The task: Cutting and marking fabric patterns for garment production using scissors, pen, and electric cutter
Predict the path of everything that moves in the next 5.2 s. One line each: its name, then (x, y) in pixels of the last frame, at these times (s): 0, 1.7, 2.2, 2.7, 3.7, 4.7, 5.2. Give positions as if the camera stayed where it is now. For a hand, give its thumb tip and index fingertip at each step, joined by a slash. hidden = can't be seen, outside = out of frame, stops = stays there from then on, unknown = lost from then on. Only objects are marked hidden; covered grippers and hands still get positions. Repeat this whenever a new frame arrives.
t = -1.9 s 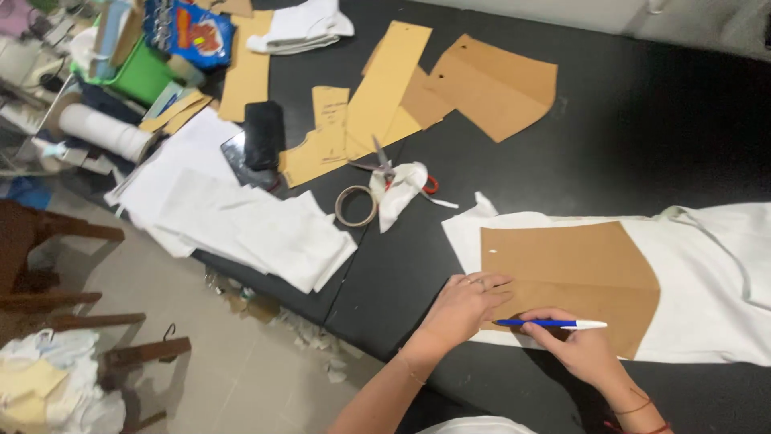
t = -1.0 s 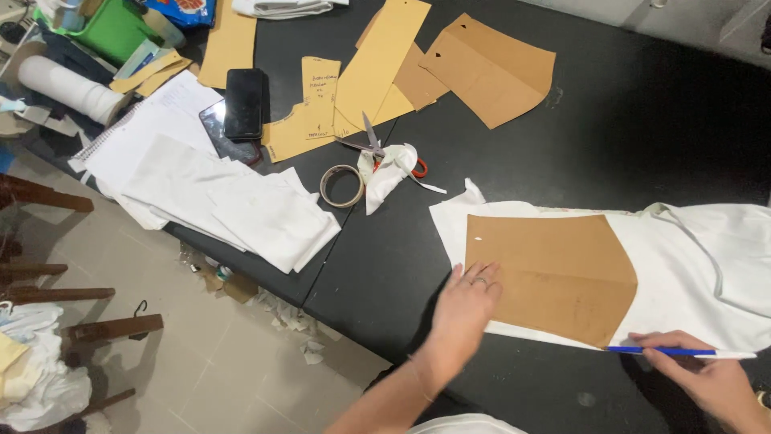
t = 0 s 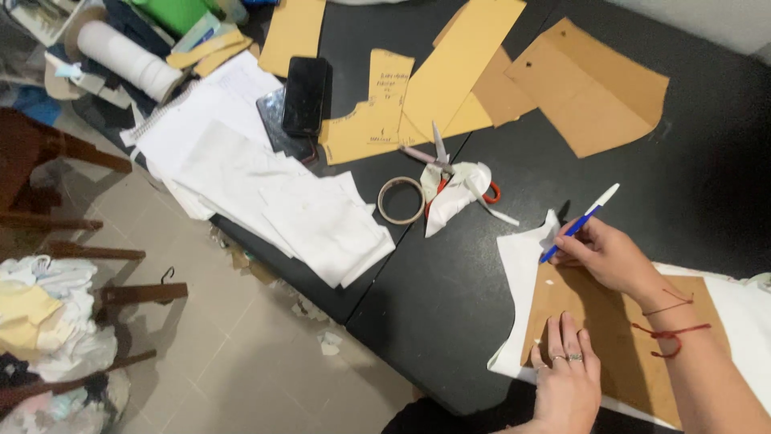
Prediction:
blue and white pen: (579, 223) outside stops
brown folding cardboard pattern: (617, 338) (652, 356) (474, 254) (466, 254) stops
green electric fabric cutter: hidden hidden hidden outside outside outside (767, 306)
left hand: (586, 364)/(583, 332) (561, 342)/(588, 333) (438, 294)/(417, 264) outside/(672, 413) outside/(658, 414) outside/(659, 418) outside/(661, 431)

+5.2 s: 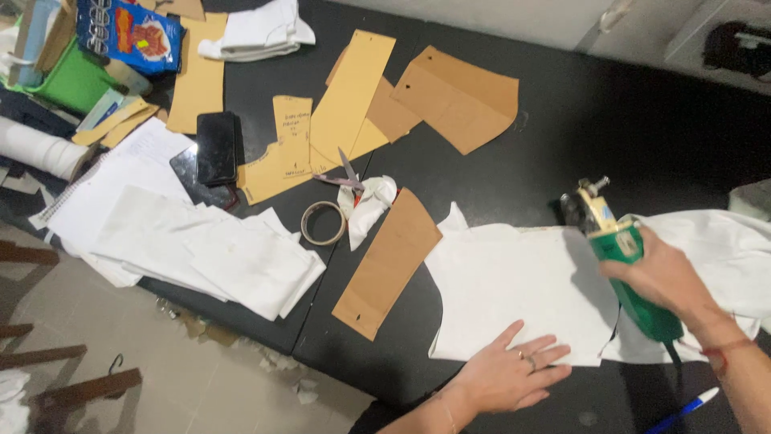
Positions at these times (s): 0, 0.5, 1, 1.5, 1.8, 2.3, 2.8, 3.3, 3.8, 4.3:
green electric fabric cutter: (614, 245) (706, 414) (671, 383) (628, 367) (591, 359) (527, 351) (522, 376) (486, 398) (475, 368) (461, 306)
white fabric offcut strip: hidden hidden hidden hidden hidden hidden hidden (436, 344) (434, 314) (437, 290)
left hand: (546, 397)/(568, 371) (451, 376)/(461, 363) (444, 379)/(454, 369) (442, 378)/(455, 369) (440, 380)/(453, 370) (433, 380)/(445, 373) (418, 381)/(428, 373) (414, 360)/(426, 344) (407, 350)/(417, 343) (405, 353)/(415, 349)
right hand: (604, 269)/(624, 243) outside/(694, 400) (691, 426)/(661, 377) (650, 410)/(619, 360) (612, 401)/(584, 352) (548, 387)/(527, 341) (530, 420)/(522, 372) (442, 429)/(483, 399) (445, 373)/(483, 370) (434, 315)/(476, 310)

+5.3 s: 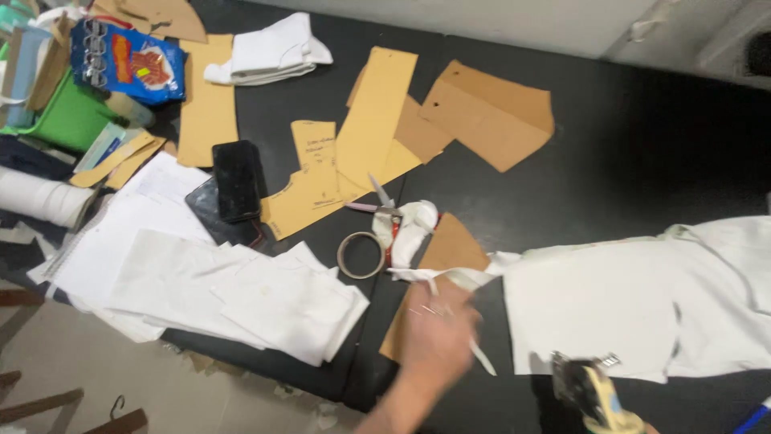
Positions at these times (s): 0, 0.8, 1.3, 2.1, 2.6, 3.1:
green electric fabric cutter: hidden outside (706, 427) (670, 396) (637, 371) (607, 353)
white cut fabric panel: (590, 310) (568, 390) (536, 378) (531, 379) (527, 377) (524, 376)
left hand: (468, 320)/(469, 319) outside outside/(643, 419) outside/(637, 421) outside outside/(624, 427)

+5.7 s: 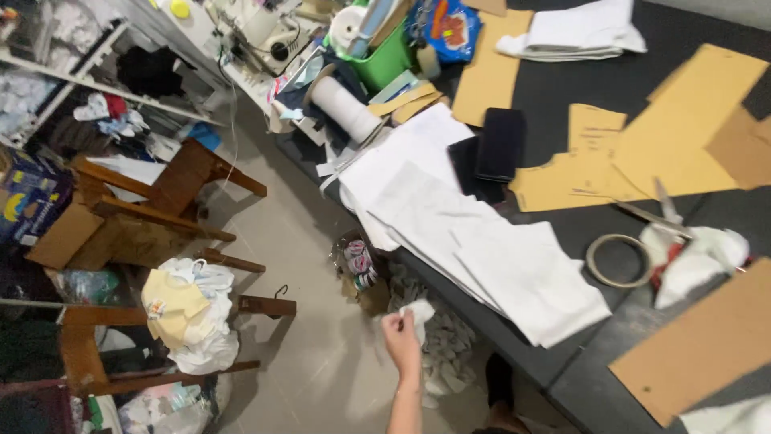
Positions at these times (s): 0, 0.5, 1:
white cut fabric panel: (735, 420) (633, 399) outside
left hand: (407, 313)/(403, 319) (555, 389)/(578, 363) (661, 422)/(724, 368)

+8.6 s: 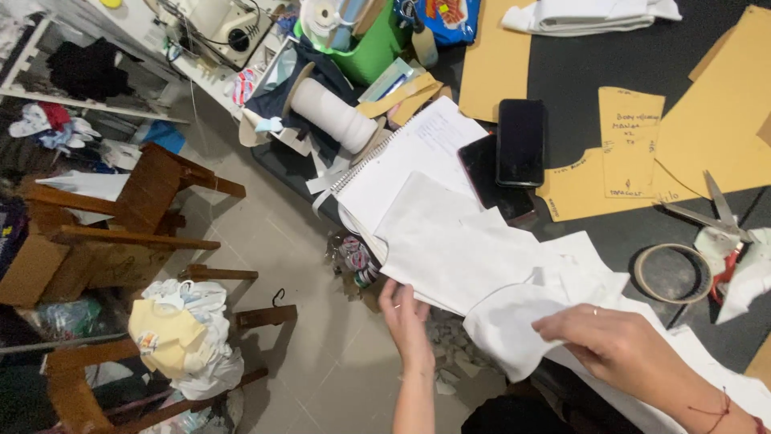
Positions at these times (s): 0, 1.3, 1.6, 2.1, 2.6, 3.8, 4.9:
white cut fabric panel: (530, 319) (531, 303) stops
pale floral fabric scrap: (744, 271) (744, 271) outside outside outside outside (687, 349)
red-handled scissors: (730, 229) (730, 229) (730, 229) (730, 229) (730, 229) (730, 229) (740, 255)
left hand: (407, 288)/(395, 279) (461, 296)/(463, 283) (700, 326)/(716, 325) outside outside outside (663, 368)/(629, 343)
right hand: (561, 340)/(542, 340) (703, 344)/(694, 333) (757, 299)/(756, 308) outside outside outside outside

